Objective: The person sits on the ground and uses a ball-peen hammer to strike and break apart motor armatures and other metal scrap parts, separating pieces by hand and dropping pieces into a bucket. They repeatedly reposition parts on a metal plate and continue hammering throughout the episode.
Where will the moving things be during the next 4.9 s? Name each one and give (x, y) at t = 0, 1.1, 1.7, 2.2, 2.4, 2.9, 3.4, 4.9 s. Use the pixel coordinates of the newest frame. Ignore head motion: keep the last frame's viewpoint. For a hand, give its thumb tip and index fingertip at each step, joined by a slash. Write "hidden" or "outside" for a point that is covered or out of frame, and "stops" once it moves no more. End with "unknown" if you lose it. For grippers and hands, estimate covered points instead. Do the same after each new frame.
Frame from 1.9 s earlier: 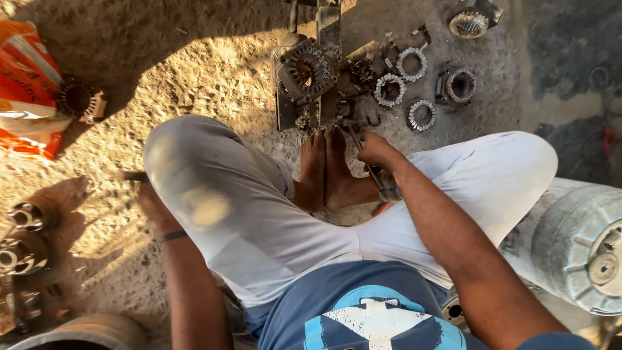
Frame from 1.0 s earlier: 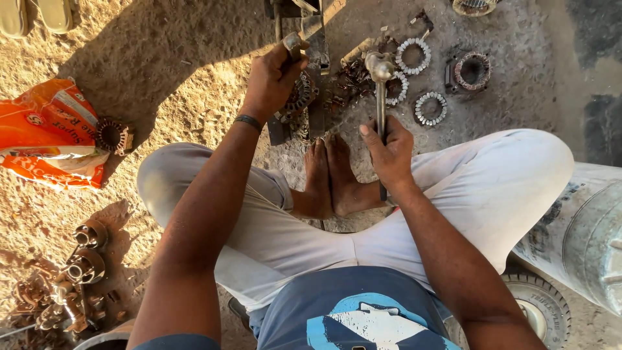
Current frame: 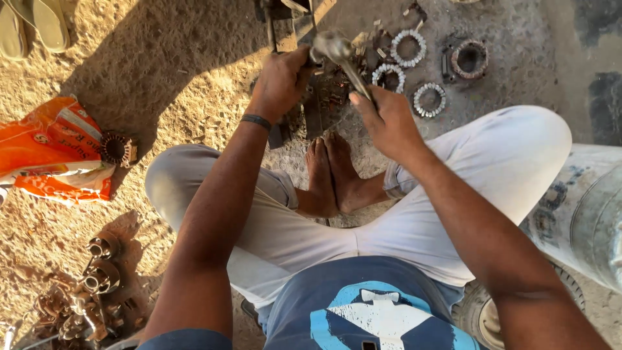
ball-peen hammer: (358, 82) (381, 76) (378, 75) (382, 77) (379, 79) (376, 81) (374, 81) (391, 96)
thick steel chisel: (313, 58) (264, 66) (271, 72) (275, 66) (264, 52) (302, 70) (304, 66) (308, 51)
left hand: (309, 64)/(310, 63) (264, 77)/(260, 73) (279, 84)/(276, 75) (280, 74)/(274, 67) (275, 57)/(268, 59) (316, 82)/(322, 77) (317, 77)/(323, 73) (315, 64)/(314, 59)
right hand: (367, 100)/(366, 109) (374, 86)/(377, 111) (372, 87)/(375, 112) (373, 86)/(377, 111) (370, 87)/(376, 113) (367, 89)/(374, 112) (366, 91)/(374, 115) (388, 111)/(388, 134)

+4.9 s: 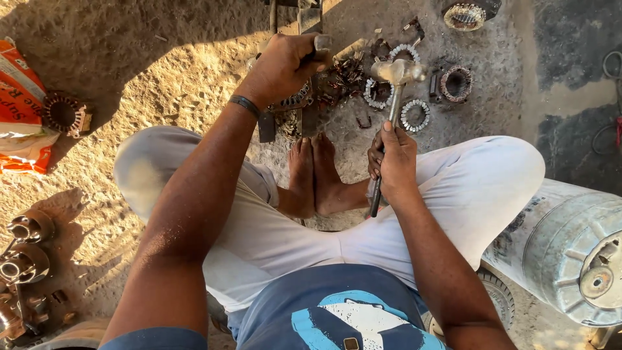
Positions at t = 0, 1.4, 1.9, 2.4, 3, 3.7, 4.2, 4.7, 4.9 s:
ball-peen hammer: (395, 109) (394, 102) (388, 104) (388, 103) (385, 109) (384, 112) (385, 111) (382, 116) (382, 114)
thick steel chisel: (319, 47) (321, 53) (270, 40) (277, 46) (270, 38) hidden hidden hidden hidden
slotted motor stator in metal housing: (292, 93) (292, 93) (286, 82) (287, 90) (284, 81) (283, 88) (284, 86) (276, 84) (272, 91)
left hand: (324, 62)/(323, 57) (319, 67)/(322, 64) (281, 70)/(257, 32) (287, 76)/(278, 46) (284, 59)/(272, 29) (272, 69)/(255, 44) (283, 67)/(273, 47) (264, 70)/(257, 44) (252, 71)/(256, 44)
right hand: (390, 123)/(384, 146) (386, 120)/(385, 139) (380, 114)/(381, 135) (379, 114)/(379, 136) (376, 118)/(379, 139) (375, 118)/(380, 139) (378, 116)/(379, 139) (371, 121)/(377, 141) (371, 120)/(377, 140)

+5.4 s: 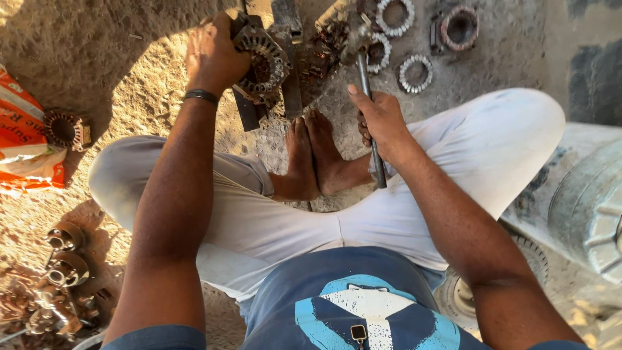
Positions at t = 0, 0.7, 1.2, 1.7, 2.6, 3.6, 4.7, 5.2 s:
ball-peen hammer: (365, 82) (367, 85) (361, 80) (563, 73) (388, 84) (363, 76) (386, 91) (370, 86)
thick steel chisel: hidden (269, 26) (279, 40) (304, 41) (307, 57) (282, 48) (307, 69) (269, 15)
left hand: (244, 51)/(232, 20) (283, 35)/(291, 34) (291, 57)/(298, 51) (306, 58)/(308, 47) (305, 66)/(309, 55) (298, 66)/(295, 59) (302, 71)/(311, 66) (269, 29)/(273, 27)
right hand: (352, 89)/(365, 109) (354, 91)/(364, 114) (350, 90)/(362, 112) (438, 100)/(419, 109) (376, 103)/(377, 124) (357, 95)/(362, 119) (375, 108)/(378, 127) (364, 107)/(368, 129)

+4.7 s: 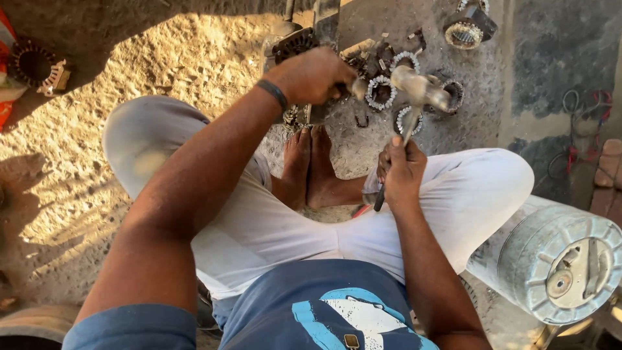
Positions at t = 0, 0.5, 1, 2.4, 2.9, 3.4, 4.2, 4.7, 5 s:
ball-peen hammer: (409, 126) (397, 118) (397, 119) (368, 140) (366, 161) (354, 163) (341, 166) (345, 159) (341, 156)
thick steel chisel: (350, 87) (343, 33) outside outside (190, 115) (161, 191) (124, 231) hidden hidden
thin metal punch: hidden hidden hidden hidden hidden hidden (91, 125) (51, 74) (134, 30)
left hand: (338, 88)/(347, 88) (325, 44)/(330, 44) (303, 17)/(294, 10) outside (108, 44)/(112, 47) (156, 198)/(150, 193) (89, 125)/(87, 119) (37, 86)/(32, 58) (109, 29)/(120, 12)
right hand: (397, 138)/(393, 155) (389, 134)/(383, 154) (386, 136)/(380, 156) (356, 143)/(358, 153) (367, 156)/(356, 153) (355, 161)/(347, 159) (336, 170)/(333, 167) (339, 164)/(338, 152) (335, 164)/(335, 153)

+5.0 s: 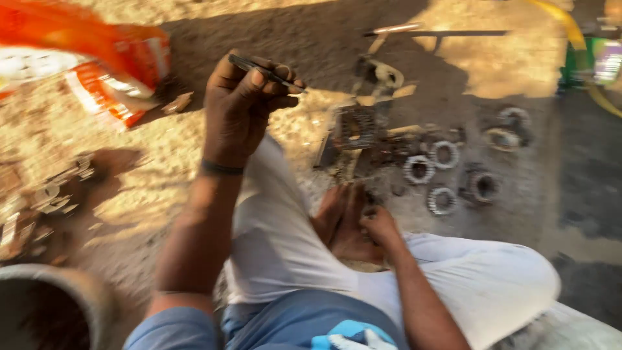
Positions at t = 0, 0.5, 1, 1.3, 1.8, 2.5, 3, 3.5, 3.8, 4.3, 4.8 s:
ball-peen hammer: (370, 216) (369, 220) (366, 221) (364, 222) (410, 148) (405, 139) (408, 138) (414, 140) (394, 142) (399, 145) (409, 142)
thin metal punch: (267, 74) (384, 73) (372, 100) (365, 105) (367, 106) (370, 102) (371, 115) (374, 121) (374, 121) (374, 119) (375, 110)
left hand: (256, 70)/(265, 64) (398, 89)/(394, 85) (375, 106)/(371, 103) (369, 110)/(369, 109) (367, 110)/(369, 110) (373, 110)/(376, 108) (373, 119)/(374, 118) (376, 124)/(378, 123) (375, 123)/(377, 123) (373, 122)/(370, 121) (377, 116)/(376, 117)
right hand: (363, 221)/(366, 212) (361, 224)/(367, 215) (365, 222)/(373, 213) (362, 211)/(369, 204) (399, 165)/(413, 150) (396, 159)/(411, 142) (397, 157)/(413, 140) (401, 158)/(420, 142) (388, 160)/(401, 142) (392, 163)/(403, 147) (400, 159)/(413, 142)

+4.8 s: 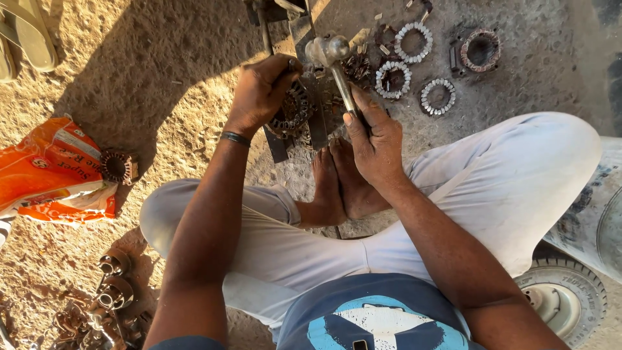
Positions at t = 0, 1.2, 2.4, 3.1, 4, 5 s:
ball-peen hammer: (343, 89) (349, 87) (351, 100) (351, 101) (353, 116) (362, 111)
thin metal punch: (291, 65) (301, 71) (307, 80) (315, 87) hidden (304, 75)
left hand: (296, 71)/(298, 71) (305, 79)/(310, 77) (307, 83)/(310, 81) (311, 98)/(320, 90) (315, 88)/(316, 85) (308, 85)/(306, 86)
right hand: (345, 116)/(348, 86) (349, 115)/(352, 85) (351, 124)/(354, 96) (354, 126)/(359, 97) (351, 137)/(350, 127) (355, 135)/(357, 119)

